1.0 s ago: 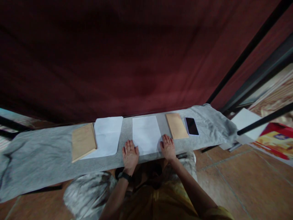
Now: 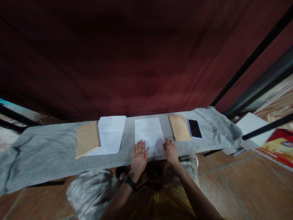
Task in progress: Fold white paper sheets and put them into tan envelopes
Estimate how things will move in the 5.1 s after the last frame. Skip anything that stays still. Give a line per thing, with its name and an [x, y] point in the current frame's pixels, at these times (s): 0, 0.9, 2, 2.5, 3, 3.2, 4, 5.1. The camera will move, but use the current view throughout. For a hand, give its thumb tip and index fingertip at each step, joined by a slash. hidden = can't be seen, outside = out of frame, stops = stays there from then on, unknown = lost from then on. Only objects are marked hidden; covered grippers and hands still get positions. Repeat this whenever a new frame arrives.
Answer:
left hand: [147, 151]/[144, 143] [139, 132]/[136, 127] [145, 138]/[143, 131] [145, 138]/[143, 131] [145, 138]/[143, 131] [145, 138]/[143, 131] [142, 143]/[140, 136] [138, 162]/[141, 152]
right hand: [164, 144]/[165, 140] [155, 131]/[156, 125] [155, 131]/[156, 125] [145, 127]/[146, 122] [155, 125]/[157, 120] [155, 131]/[157, 125] [159, 143]/[161, 136] [164, 149]/[162, 142]

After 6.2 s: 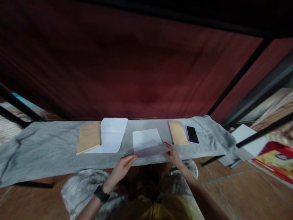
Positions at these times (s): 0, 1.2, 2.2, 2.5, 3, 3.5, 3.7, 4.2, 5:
left hand: [135, 159]/[139, 159] [133, 151]/[132, 143] [146, 145]/[143, 138] [146, 142]/[142, 136] [146, 143]/[146, 136] [142, 140]/[141, 134] [140, 141]/[138, 134] [140, 145]/[138, 138] [153, 149]/[151, 141]
right hand: [168, 153]/[163, 145] [163, 148]/[162, 142] [152, 143]/[153, 137] [156, 143]/[158, 137] [147, 140]/[147, 136] [152, 140]/[153, 134] [155, 140]/[157, 134] [155, 143]/[156, 137] [159, 153]/[161, 145]

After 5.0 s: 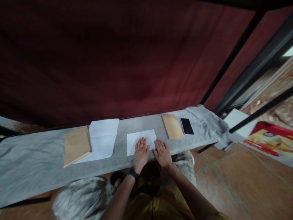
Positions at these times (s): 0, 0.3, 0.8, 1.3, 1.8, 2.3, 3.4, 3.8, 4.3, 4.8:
left hand: [148, 147]/[145, 140] [147, 140]/[145, 134] [140, 148]/[137, 141] [141, 148]/[137, 140] [142, 149]/[138, 141] [138, 153]/[133, 146] [147, 140]/[144, 134] [147, 159]/[147, 148] [148, 162]/[146, 152] [146, 161]/[146, 150]
right hand: [155, 151]/[155, 142] [154, 150]/[156, 142] [145, 141]/[145, 135] [150, 137]/[153, 130] [148, 152]/[149, 143] [153, 154]/[155, 144] [152, 154]/[151, 146] [152, 154]/[151, 146] [140, 144]/[138, 140] [152, 147]/[152, 139]

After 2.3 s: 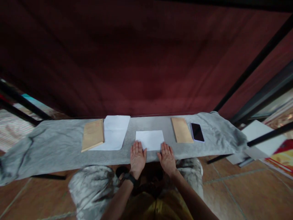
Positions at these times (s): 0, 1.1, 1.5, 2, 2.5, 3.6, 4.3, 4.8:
white paper sheet: [150, 141] [150, 140] [150, 141] [150, 140] [149, 141] [150, 139] [153, 142] [158, 136]
left hand: [146, 150]/[141, 142] [155, 140]/[152, 133] [153, 157]/[154, 147] [154, 160]/[153, 151] [152, 159]/[153, 149] [142, 145]/[140, 144] [149, 145]/[146, 139] [150, 144]/[147, 137]
right hand: [159, 154]/[162, 144] [158, 154]/[158, 146] [158, 154]/[158, 146] [148, 142]/[147, 138] [159, 147]/[160, 139] [154, 153]/[154, 143] [163, 140]/[160, 137] [165, 141]/[163, 141]

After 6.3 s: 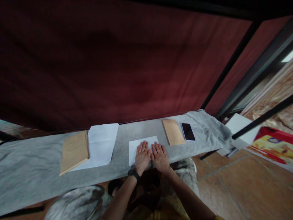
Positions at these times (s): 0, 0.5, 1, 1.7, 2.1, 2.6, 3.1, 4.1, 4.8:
left hand: [148, 151]/[147, 144] [142, 157]/[140, 148] [143, 158]/[140, 148] [143, 159]/[140, 148] [143, 158]/[140, 148] [147, 151]/[145, 144] [138, 157]/[135, 148] [140, 160]/[135, 150] [137, 160]/[133, 151]
right hand: [151, 154]/[152, 145] [152, 154]/[152, 145] [152, 154]/[152, 145] [152, 154]/[153, 146] [144, 149]/[143, 142] [149, 150]/[147, 143] [148, 149]/[147, 142] [153, 161]/[152, 152] [156, 160]/[155, 153]

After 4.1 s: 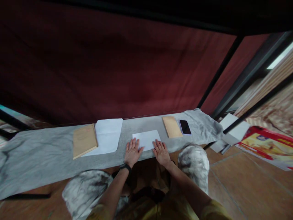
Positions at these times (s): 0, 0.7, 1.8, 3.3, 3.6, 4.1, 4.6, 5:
white paper sheet: [146, 141] [147, 140] [149, 132] [146, 142] stops
left hand: [143, 148]/[139, 140] [140, 148]/[137, 141] [146, 143]/[148, 136] [133, 151]/[140, 146] [144, 145]/[147, 143] [149, 139]/[151, 135] [132, 156]/[139, 149] [142, 144]/[145, 140]
right hand: [154, 150]/[153, 142] [157, 148]/[156, 143] [157, 135]/[156, 136] [157, 147]/[150, 142] [158, 146]/[150, 142] stops

